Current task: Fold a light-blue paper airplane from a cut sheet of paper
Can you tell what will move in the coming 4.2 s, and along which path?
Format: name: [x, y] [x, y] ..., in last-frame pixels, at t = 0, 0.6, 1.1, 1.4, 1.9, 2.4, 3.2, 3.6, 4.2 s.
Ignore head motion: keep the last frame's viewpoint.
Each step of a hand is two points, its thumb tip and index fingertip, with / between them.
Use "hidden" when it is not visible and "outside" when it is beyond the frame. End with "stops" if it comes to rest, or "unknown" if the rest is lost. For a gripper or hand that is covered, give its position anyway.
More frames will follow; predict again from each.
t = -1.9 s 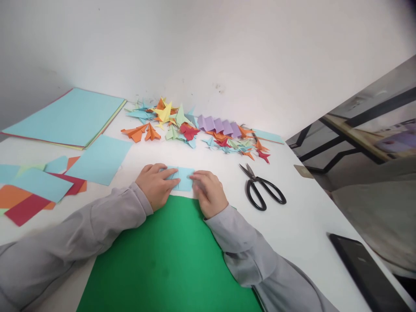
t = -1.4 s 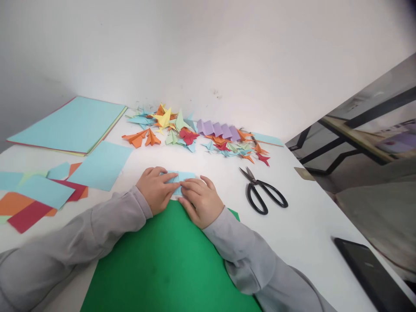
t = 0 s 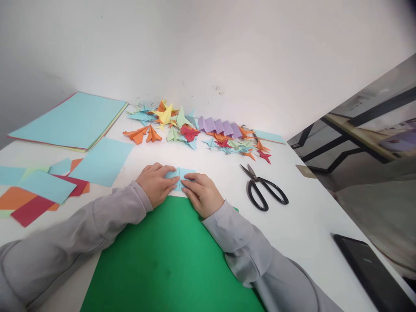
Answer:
left hand: [174, 185]/[180, 179] [165, 180]/[174, 180] [162, 198]/[174, 193] [163, 192]/[171, 192] [178, 188]/[173, 190] [177, 189]/[169, 192] [178, 191]/[179, 192] unknown
right hand: [184, 188]/[179, 183] [176, 204]/[177, 188] [177, 202]/[177, 188] [179, 197]/[176, 188] [181, 189]/[180, 188] [184, 192]/[179, 192] [184, 191]/[181, 189] [183, 192]/[181, 193] [183, 195]/[182, 195]

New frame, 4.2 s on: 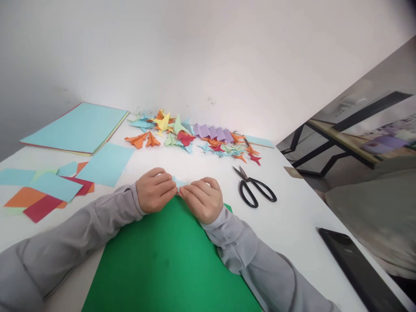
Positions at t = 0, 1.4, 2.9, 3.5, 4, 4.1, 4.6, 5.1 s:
folded light-blue paper: [179, 184] [182, 182] [185, 180] [182, 186] [186, 178] [186, 178] [186, 179] [184, 189]
left hand: [175, 191]/[177, 192] [175, 172]/[171, 173] [174, 177]/[174, 172] [171, 177]/[171, 175] [180, 184]/[179, 183] [179, 180]/[176, 186] stops
right hand: [181, 192]/[180, 192] [185, 181]/[185, 181] [191, 180]/[192, 179] [189, 183]/[187, 178] [196, 179]/[192, 187] [201, 175]/[189, 189] [181, 187]/[184, 192] [181, 187]/[182, 186]

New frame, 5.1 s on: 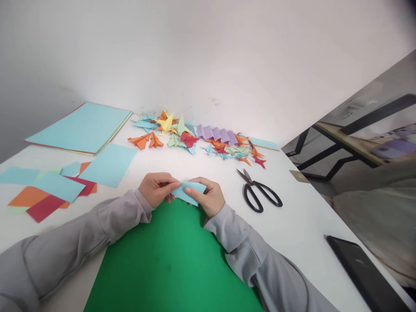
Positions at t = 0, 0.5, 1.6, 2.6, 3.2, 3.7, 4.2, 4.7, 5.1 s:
folded light-blue paper: [187, 192] [188, 195] [188, 187] [187, 182] [188, 179] [188, 178] [187, 194] [188, 195] [185, 202]
left hand: [182, 183]/[181, 188] [187, 194]/[183, 192] [188, 195]/[181, 195] [186, 192]/[178, 190] [178, 174]/[177, 179] [178, 180]/[181, 180] [182, 186]/[183, 188] [184, 189]/[184, 189] [184, 191]/[182, 195]
right hand: [184, 189]/[186, 188] [186, 189]/[189, 192] [180, 195]/[184, 185] [183, 192]/[186, 192] [188, 185]/[190, 200] [207, 174]/[199, 177] [187, 187]/[189, 188] [193, 181]/[196, 197] [184, 190]/[184, 195]

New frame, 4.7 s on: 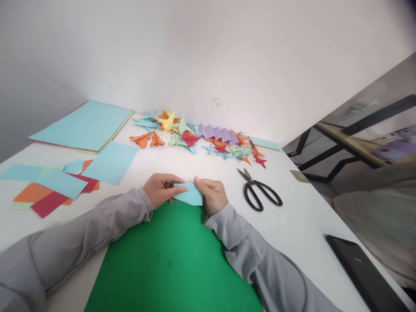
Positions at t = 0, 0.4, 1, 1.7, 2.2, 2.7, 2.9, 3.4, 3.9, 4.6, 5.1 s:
folded light-blue paper: [189, 193] [186, 200] [188, 193] [191, 189] [188, 189] [185, 188] [180, 193] [179, 198] stops
left hand: [186, 187]/[185, 188] [185, 189]/[183, 193] [185, 182]/[186, 180] [187, 187]/[187, 183] [184, 177]/[184, 176] [175, 178]/[179, 173] [175, 179]/[180, 177] [180, 184]/[181, 178] [179, 183]/[181, 179] [177, 179]/[177, 175] [180, 182]/[179, 178]
right hand: [194, 180]/[197, 196] [185, 188]/[185, 193] [194, 177]/[196, 194] [192, 179]/[192, 180] [190, 184]/[186, 187] [195, 183]/[189, 175] [189, 186]/[185, 179] [184, 189]/[180, 186] [186, 188]/[183, 182] [184, 193]/[175, 191] [181, 192]/[183, 187]

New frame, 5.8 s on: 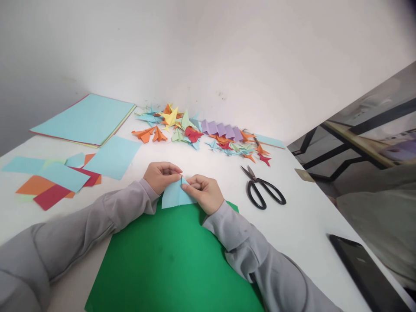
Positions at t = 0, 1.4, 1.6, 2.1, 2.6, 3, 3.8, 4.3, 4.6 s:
right hand: [180, 187]/[185, 188] [189, 185]/[184, 174] [192, 186]/[185, 176] [192, 187]/[184, 180] [190, 182]/[185, 176] [190, 184]/[185, 178] [187, 180]/[187, 185] stops

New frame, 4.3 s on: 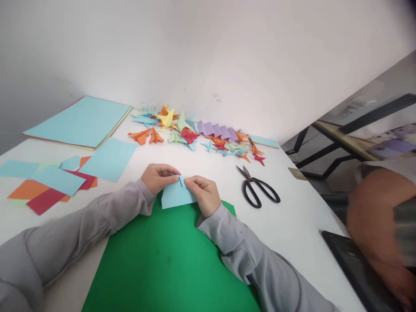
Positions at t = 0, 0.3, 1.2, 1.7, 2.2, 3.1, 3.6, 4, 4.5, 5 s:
folded light-blue paper: [177, 193] [177, 195] [177, 190] [182, 188] [182, 181] [176, 180] [175, 183] [176, 184] stops
left hand: [183, 179]/[180, 175] [181, 178]/[180, 176] [181, 174]/[177, 172] [180, 171]/[178, 172] [183, 167]/[182, 167] [181, 163]/[181, 164] [182, 165]/[180, 167] [183, 165]/[181, 170] [182, 167]/[181, 171] [184, 171]/[182, 171]
right hand: [184, 180]/[182, 185] [184, 181]/[182, 186] [183, 171]/[182, 184] [188, 172]/[186, 177] [187, 175]/[186, 175] [181, 169]/[183, 175] [182, 171]/[182, 177] [181, 172]/[183, 179] [179, 173]/[185, 182] [183, 175]/[185, 183]

